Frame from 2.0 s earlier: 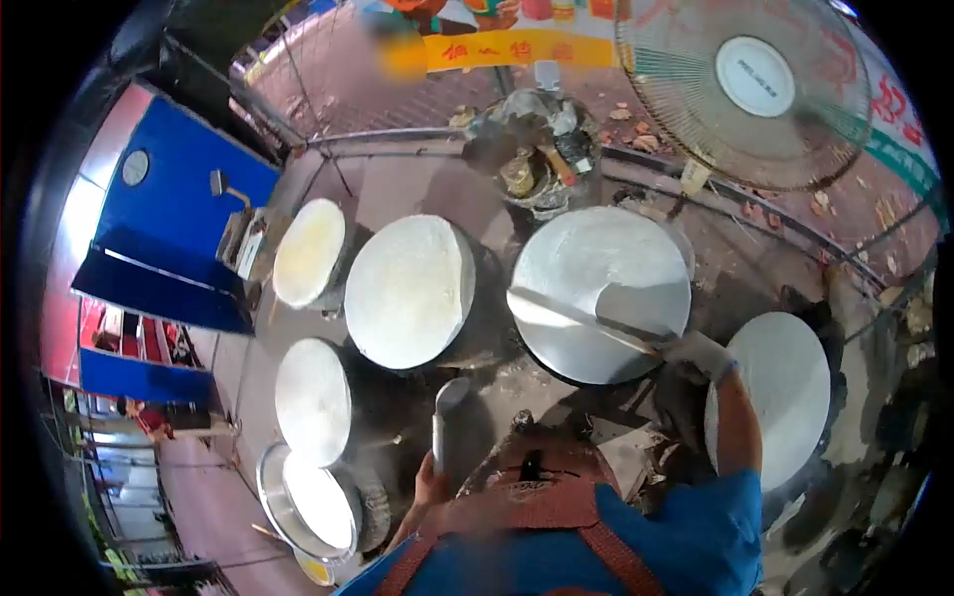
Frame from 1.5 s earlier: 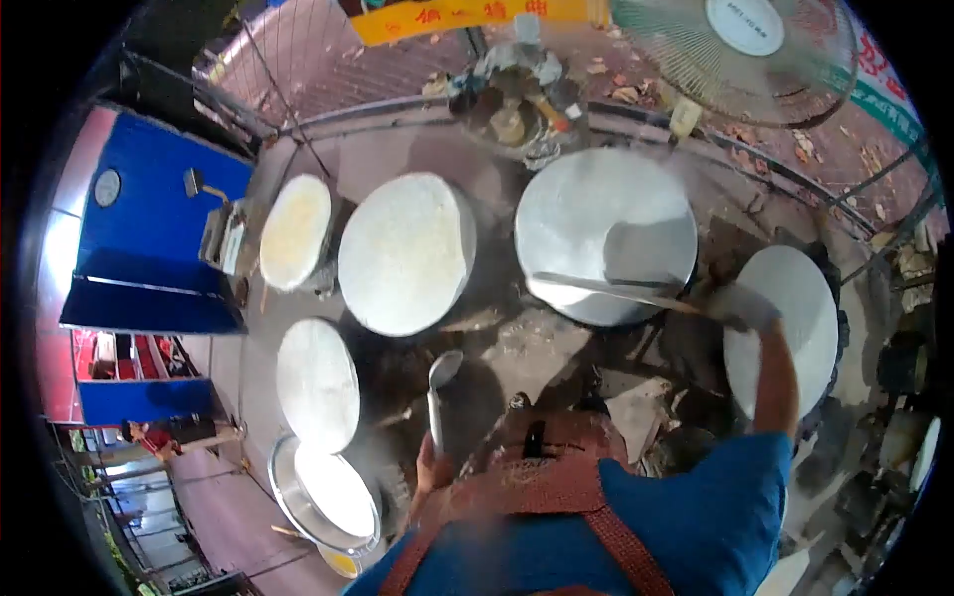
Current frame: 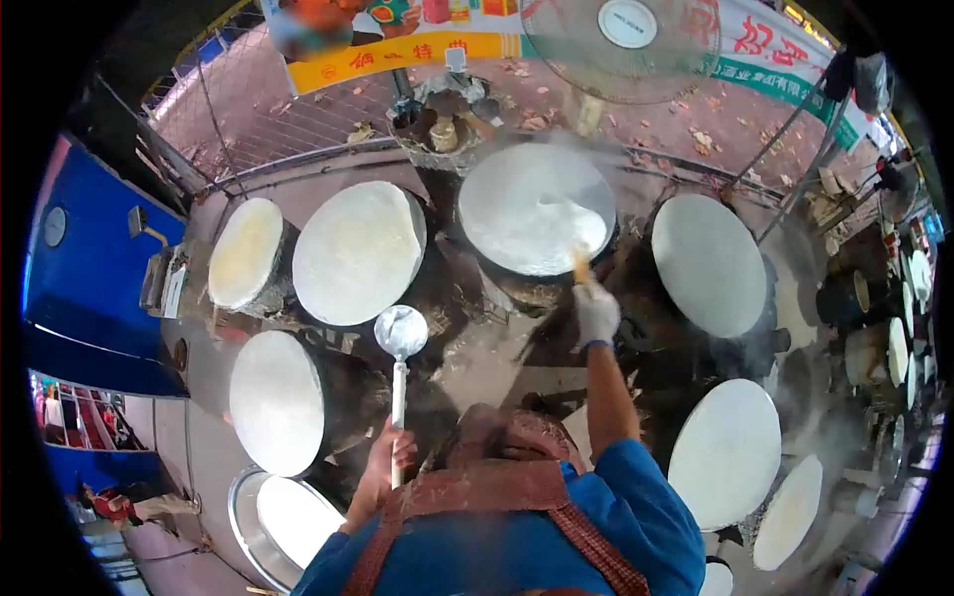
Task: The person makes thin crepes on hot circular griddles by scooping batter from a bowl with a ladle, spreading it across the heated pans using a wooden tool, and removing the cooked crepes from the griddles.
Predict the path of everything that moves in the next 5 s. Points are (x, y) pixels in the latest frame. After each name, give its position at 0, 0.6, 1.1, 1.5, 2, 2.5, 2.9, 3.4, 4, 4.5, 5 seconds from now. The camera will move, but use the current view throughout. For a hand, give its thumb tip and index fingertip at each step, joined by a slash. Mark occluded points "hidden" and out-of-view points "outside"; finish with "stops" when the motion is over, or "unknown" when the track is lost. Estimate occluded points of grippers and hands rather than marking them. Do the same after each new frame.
metal ladle with white handle: (400, 368) (447, 354) (426, 356) (413, 347) (460, 229) (460, 282) (403, 348) (379, 457) (418, 469) (409, 496) (411, 498)
long wooden batter spreader: (577, 253) (608, 233) (614, 231) (624, 201) (603, 245) (534, 256) (496, 266) (447, 330) (361, 354) (349, 360) (344, 350)
left hand: (398, 433)/(399, 408) (445, 413)/(444, 396) (427, 414)/(422, 401) (414, 393)/(410, 389) (471, 263)/(460, 262) (462, 322)/(466, 329) (410, 387)/(416, 372) (390, 484)/(391, 484) (441, 493)/(440, 481) (433, 515)/(433, 505) (436, 519)/(435, 510)
right hand: (581, 290)/(586, 286) (619, 279)/(623, 272) (613, 256)/(608, 254) (628, 256)/(630, 251) (622, 282)/(626, 271) (585, 342)/(588, 317) (547, 329)/(555, 312) (522, 347)/(520, 326) (397, 291)/(384, 283) (389, 296)/(364, 281) (369, 273)/(365, 269)

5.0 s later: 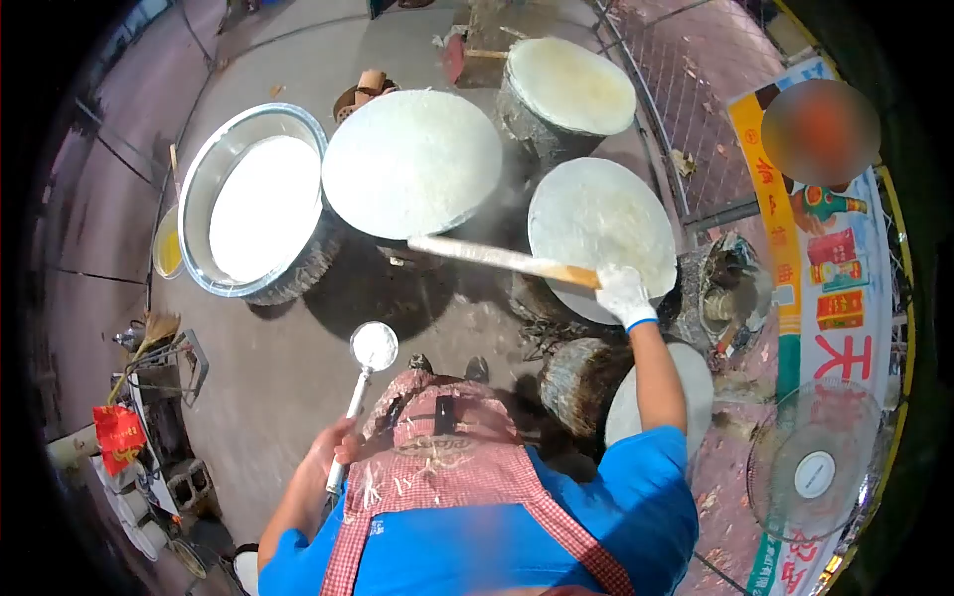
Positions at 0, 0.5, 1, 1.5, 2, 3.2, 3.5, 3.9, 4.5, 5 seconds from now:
metal ladle with white handle: (362, 383) (361, 351) (377, 320) (363, 321) (365, 290) (227, 257) (128, 203) (73, 158) (265, 229) (631, 225)
long wooden batter spreader: (507, 259) (645, 138) (638, 16) (701, 19) (661, 102) (263, 240) (217, 172) (184, 111) (350, 277) (672, 340)
thin round crepe: (601, 235) (636, 197) (684, 127) (590, 28) (569, 89) stops
left hand: (352, 421)/(359, 414) (353, 388)/(357, 383) (372, 362)/(374, 378) (362, 357)/(367, 385) (362, 334)/(373, 342) (227, 244)/(229, 252) (130, 204)/(131, 211) (77, 209)/(83, 189) (258, 239)/(246, 253) (607, 250)/(609, 245)
right hand: (601, 285)/(603, 278) (692, 192)/(697, 181) (726, 75)/(726, 67) (679, 43)/(680, 47) (627, 120)/(623, 129) (284, 257)/(303, 250) (250, 213)/(265, 205) (226, 181)/(232, 178) (381, 365)/(396, 366) (628, 429)/(651, 421)

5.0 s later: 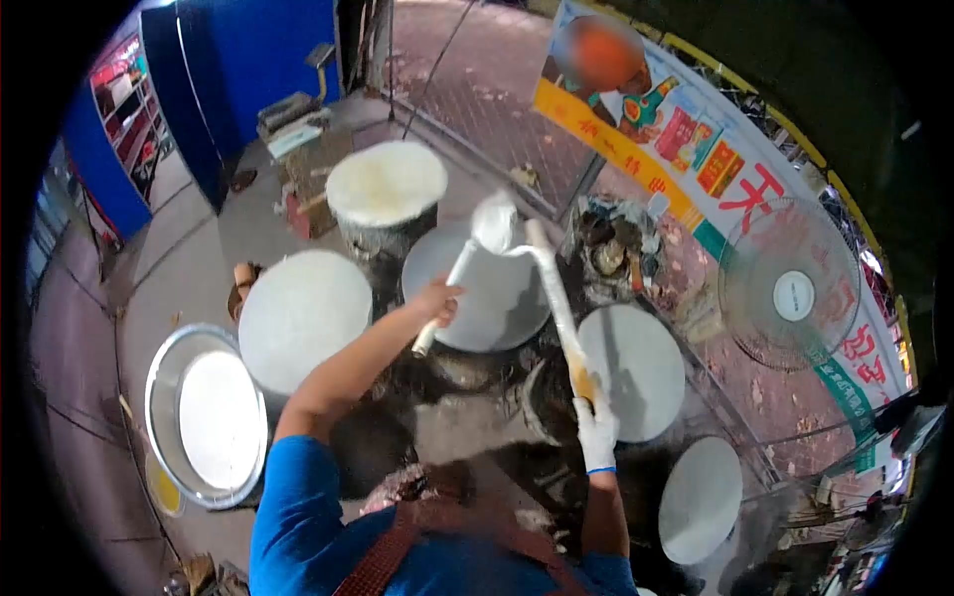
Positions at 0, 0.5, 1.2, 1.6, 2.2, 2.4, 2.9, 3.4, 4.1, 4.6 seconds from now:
metal ladle with white handle: (465, 258) (469, 229) (378, 314) (376, 317) (375, 363) (373, 386) (366, 403) (358, 418) (343, 436) (325, 442)
long wooden batter spreader: (559, 310) (516, 286) (485, 262) (524, 271) (483, 265) (493, 253) (475, 280) (484, 277) (455, 293) (419, 337)
left hand: (461, 288)/(461, 283) (452, 269)/(458, 235) (352, 371)/(359, 337) (358, 369)/(359, 335) (381, 420)/(374, 395) (381, 434)/(370, 408) (378, 450)/(362, 424) (373, 463)/(357, 441) (361, 487)/(341, 465) (312, 494)/(309, 468)
right hand: (580, 398)/(595, 378) (527, 338)/(533, 331) (492, 311)/(501, 308) (528, 314)/(528, 310) (532, 311)/(530, 314) (531, 296)/(531, 303) (535, 310)/(533, 316) (547, 297)/(550, 303) (527, 296)/(533, 298) (468, 411)/(478, 415)

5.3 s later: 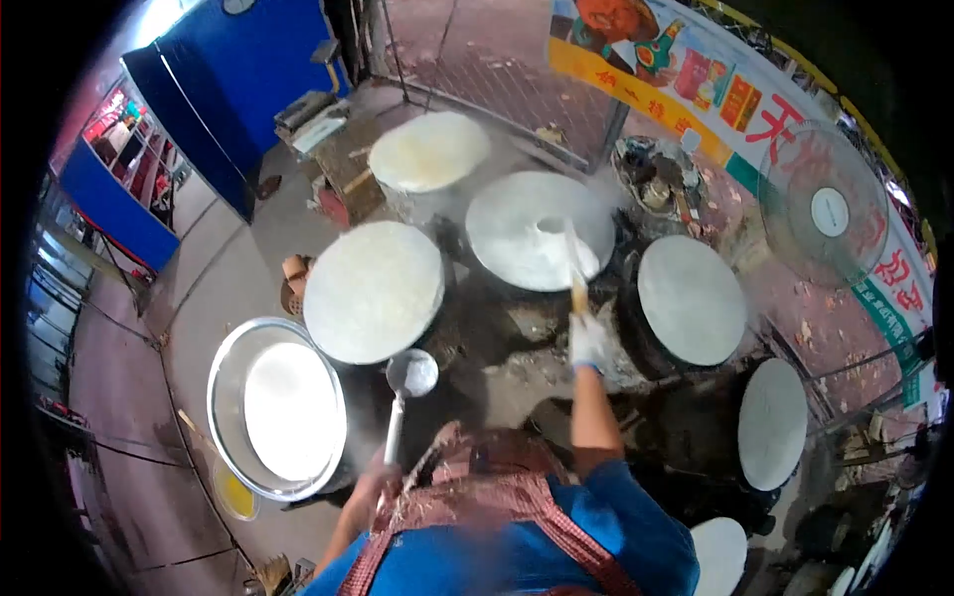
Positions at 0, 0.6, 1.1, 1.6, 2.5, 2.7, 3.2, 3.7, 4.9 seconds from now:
metal ladle with white handle: (400, 405) (426, 390) (452, 373) (423, 365) (489, 239) (519, 253) (490, 325) (582, 478) (584, 512)
long wooden batter spreader: (575, 271) (566, 295) (600, 215) (606, 263) (608, 249) (557, 264) (550, 300) (664, 515) (628, 576)
thin round crepe: (717, 557) (717, 557) (717, 557) (717, 557) (717, 557) (717, 557) (717, 557) (717, 557) (690, 589)
left hand: (396, 472)/(392, 438) (417, 451)/(416, 420) (451, 427)/(449, 405) (419, 420)/(418, 409) (500, 260)/(491, 262) (527, 268)/(523, 273) (475, 337)/(460, 355) (559, 472)/(566, 487) (561, 509)/(564, 522)
right hand: (576, 316)/(580, 317) (580, 332)/(585, 332) (612, 257)/(616, 260) (605, 289)/(603, 290) (621, 304)/(623, 298) (577, 318)/(581, 314) (562, 399)/(582, 386) (610, 578)/(616, 574) outside

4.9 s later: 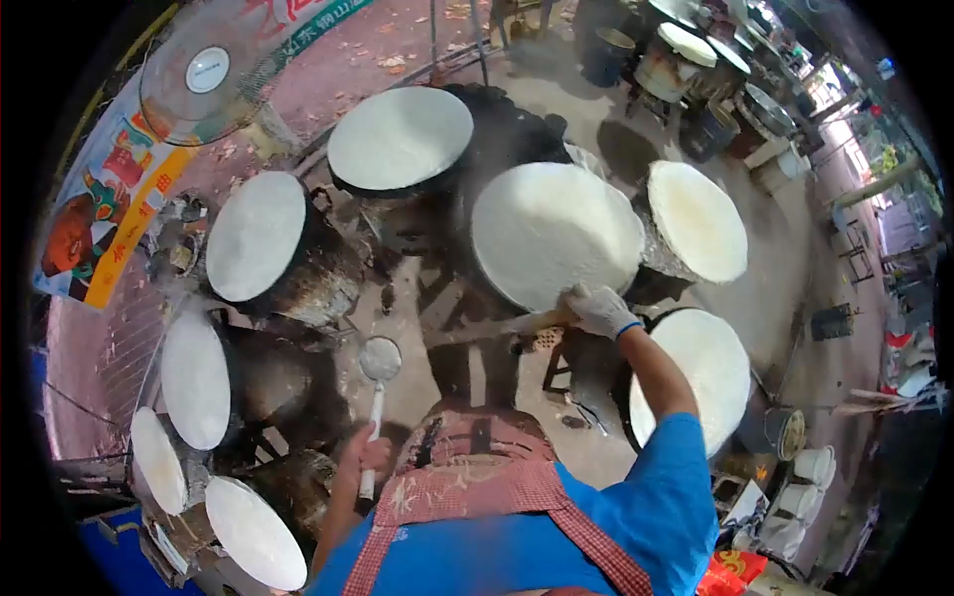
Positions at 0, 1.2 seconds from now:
metal ladle with white handle: (377, 398) (448, 331)
long wooden batter spreader: (499, 328) (765, 260)
thin round crepe: (556, 235) (717, 211)
left hand: (369, 424)/(384, 420) (434, 359)/(451, 353)
right hand: (582, 315)/(576, 302) (730, 264)/(723, 271)

